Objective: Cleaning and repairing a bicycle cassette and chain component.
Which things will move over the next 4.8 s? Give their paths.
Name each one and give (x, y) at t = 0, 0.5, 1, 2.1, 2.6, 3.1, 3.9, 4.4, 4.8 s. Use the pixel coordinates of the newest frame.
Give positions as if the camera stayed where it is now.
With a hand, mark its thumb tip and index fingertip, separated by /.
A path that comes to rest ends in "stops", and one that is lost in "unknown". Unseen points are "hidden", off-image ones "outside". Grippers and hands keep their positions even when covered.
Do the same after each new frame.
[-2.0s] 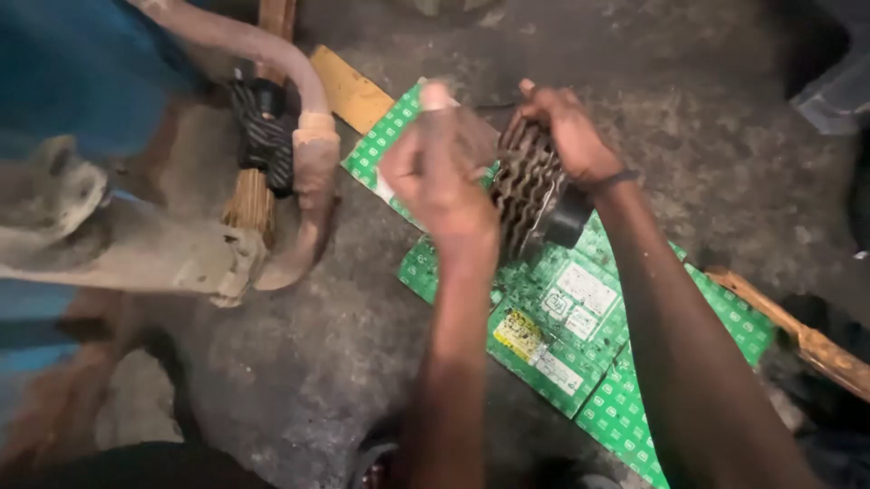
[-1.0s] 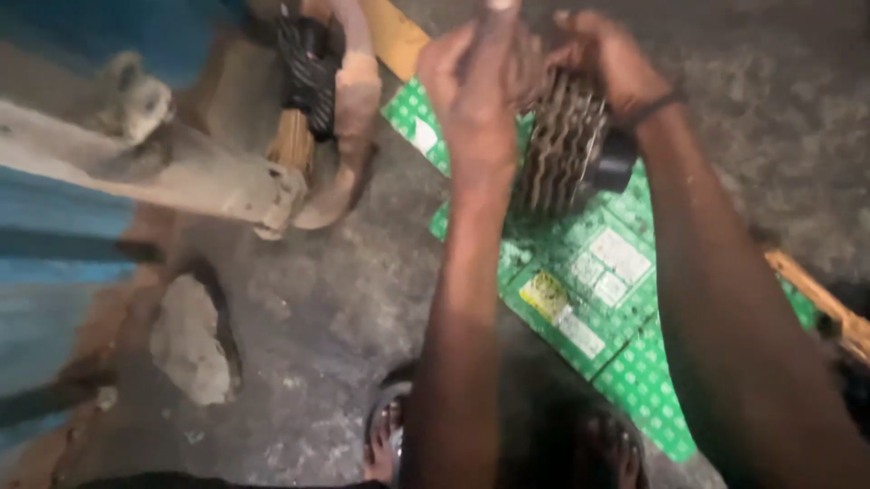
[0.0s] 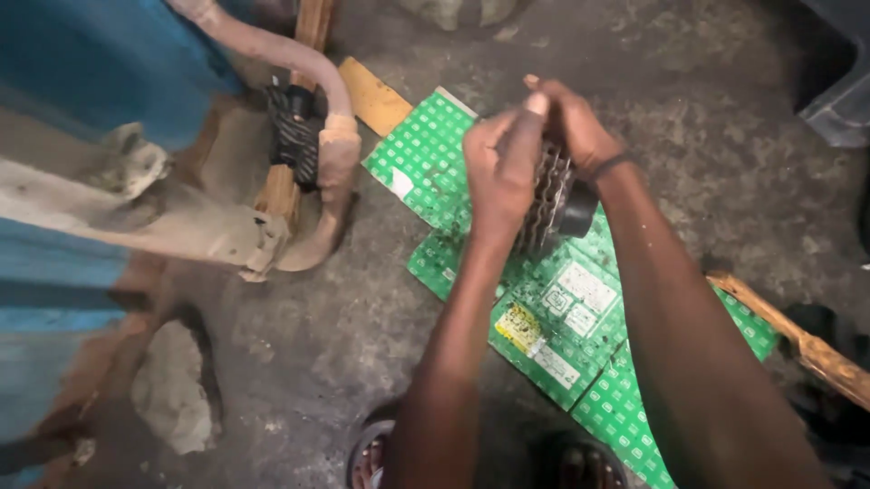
dirty toothed metal sprocket cassette: (552, 198) (536, 193) (540, 184) (542, 186) (555, 198) (548, 182) (546, 198) (546, 197) (542, 205)
left hand: (533, 102)/(545, 140) (499, 117)/(521, 149) (469, 110)/(476, 174) (453, 57)/(473, 133) (541, 64)/(539, 112) (511, 91)/(517, 158) (496, 59)/(507, 129) (540, 45)/(531, 121) (515, 48)/(508, 136)
right hand: (537, 79)/(525, 109) (505, 76)/(483, 134) (532, 63)/(505, 126) (546, 67)/(513, 110) (564, 75)/(534, 87) (515, 70)/(501, 116) (544, 71)/(519, 113) (550, 77)/(533, 113) (549, 88)/(528, 106)

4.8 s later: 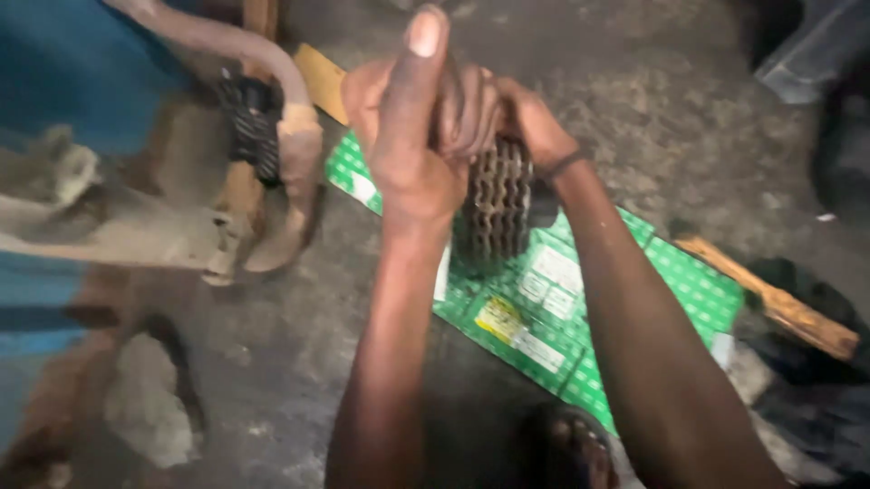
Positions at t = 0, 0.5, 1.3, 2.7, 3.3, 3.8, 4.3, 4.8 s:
dirty toothed metal sprocket cassette: (500, 201) (520, 220) (498, 200) (496, 204) (501, 207) (487, 204) (510, 180) (510, 187)
black-handled screwdriver: hidden hidden hidden (403, 67) (448, 142) (414, 190) (427, 188) (440, 186)
left hand: (431, 59)/(442, 151) (516, 111)/(505, 163) (457, 73)/(483, 119) (436, 11)/(447, 72) (486, 103)/(484, 141) (375, 137)/(383, 179) (394, 147)/(387, 201) (385, 148)/(410, 178)
right hand: (495, 80)/(476, 100) (508, 107)/(496, 131) (491, 82)/(475, 100) (496, 90)/(490, 108) (491, 85)/(471, 107) (461, 91)/(448, 136) (524, 59)/(502, 110) (539, 61)/(514, 115)

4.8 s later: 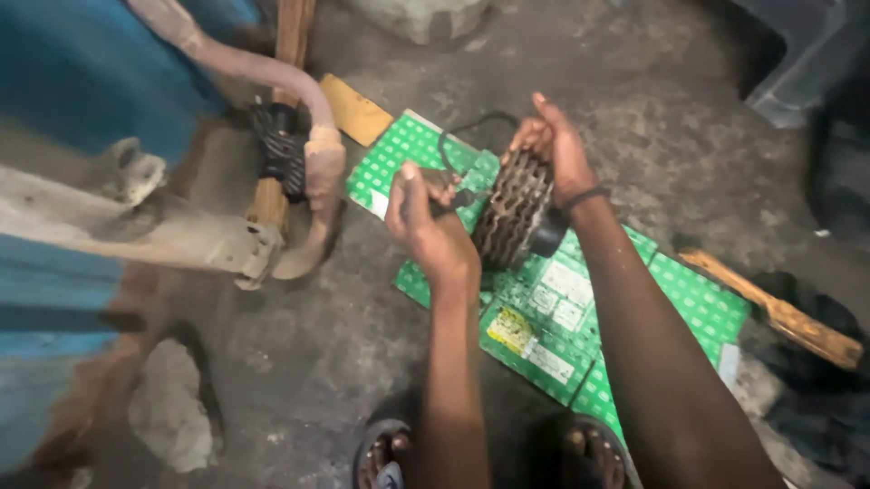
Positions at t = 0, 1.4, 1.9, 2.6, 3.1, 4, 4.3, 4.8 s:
black-handled screwdriver: (454, 202) (475, 211) (464, 217) (472, 211) (478, 206) hidden hidden (466, 201)
left hand: (405, 168)/(427, 195) (487, 214)/(478, 231) (474, 207)/(458, 218) (478, 185)/(473, 181) (495, 201)/(466, 222) (494, 205)/(493, 204) (473, 192)/(469, 187) (479, 197)/(473, 204)
right hand: (543, 95)/(520, 143) (518, 109)/(515, 142) (527, 106)/(515, 145) (515, 116)/(510, 148) (510, 118)/(506, 156) (491, 127)/(494, 155) (494, 129)/(493, 156) (498, 119)/(497, 149)

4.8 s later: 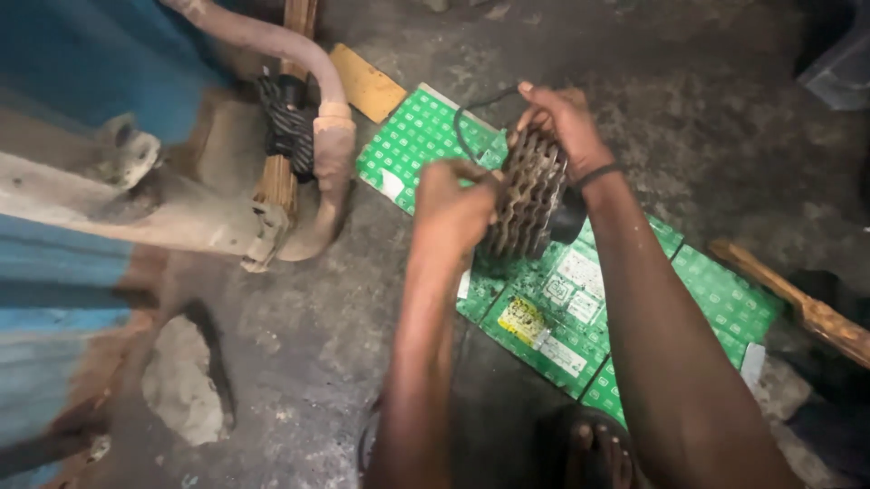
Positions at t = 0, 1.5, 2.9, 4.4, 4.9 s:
dirty toothed metal sprocket cassette: (531, 194) (541, 183) (540, 185) (530, 189) (525, 167)
black-handled screwdriver: (484, 181) (490, 175) (481, 201) (433, 172) (417, 162)
left hand: (499, 176)/(492, 184) (508, 190)/(497, 192) (496, 196)/(483, 195) (457, 168)/(428, 151) (434, 158)/(404, 141)
right hand: (524, 87)/(521, 121) (530, 89)/(525, 122) (548, 83)/(538, 110) (532, 105)/(529, 103) (516, 79)/(536, 78)

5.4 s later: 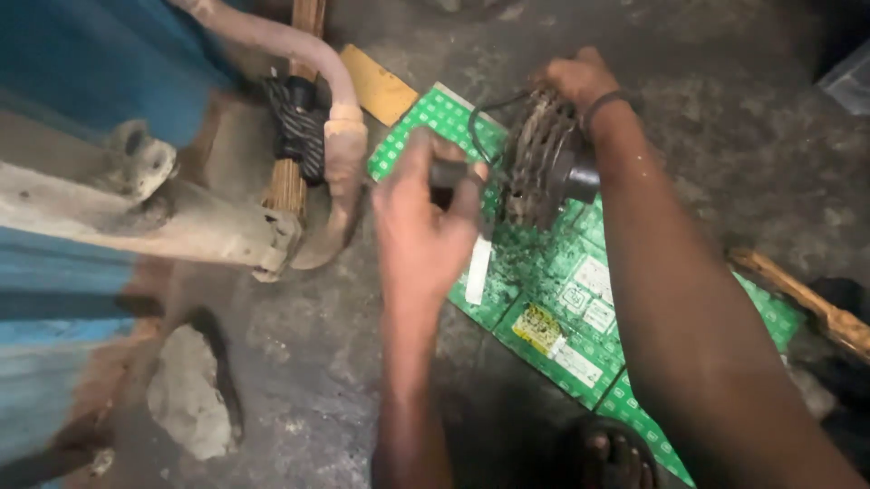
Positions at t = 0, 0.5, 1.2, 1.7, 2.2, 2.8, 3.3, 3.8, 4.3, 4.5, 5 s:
black-handled screwdriver: (461, 174) (459, 172) (496, 201) (481, 204) (473, 211) (465, 218) (460, 225) (483, 234) (506, 243) (477, 243) (486, 213)
left hand: (482, 172)/(461, 164) (486, 173)/(466, 171) (506, 202)/(494, 197) (491, 191)/(479, 188) (493, 188)/(480, 195) (478, 194)/(471, 202) (478, 203)/(472, 206) (496, 218)/(487, 216) (512, 230)/(510, 230) (493, 225)/(487, 226) (506, 204)/(494, 207)
right hand: (538, 74)/(554, 69) (542, 61)/(554, 60) (550, 67)/(557, 77) (550, 63)/(565, 62) (547, 64)/(568, 59) (539, 60)/(549, 65) (543, 68)/(564, 65) (535, 64)/(550, 63) (544, 60)/(554, 65) (546, 70)/(555, 65) (541, 56)/(564, 52)

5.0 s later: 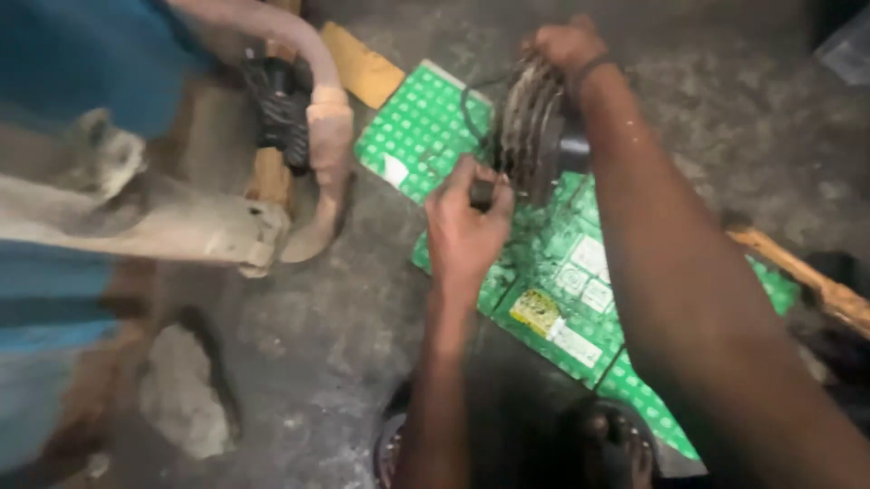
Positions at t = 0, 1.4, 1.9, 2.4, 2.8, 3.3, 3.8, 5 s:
dirty toothed metal sprocket cassette: (534, 133) (545, 172) (538, 170) (537, 172) (547, 157) (551, 166) stops
black-handled screwdriver: (483, 194) (399, 233) stops
flat steel blade: hidden (466, 258) (476, 251) (483, 204) (497, 118) (553, 114) (525, 171) (530, 173)
left hand: (502, 186)/(489, 189) (443, 230)/(437, 235) (470, 250)/(469, 244) (441, 255)/(429, 254) (498, 125)/(466, 104) (548, 120)/(542, 100) (485, 195)/(496, 153) (529, 178)/(522, 197)
right hand: (531, 38)/(553, 34) (543, 79)/(541, 80) (541, 77)/(541, 76) (542, 82)/(550, 86) (549, 49)/(542, 79) (625, 30)/(549, 77) (631, 34)/(557, 75) (615, 46)/(549, 81)

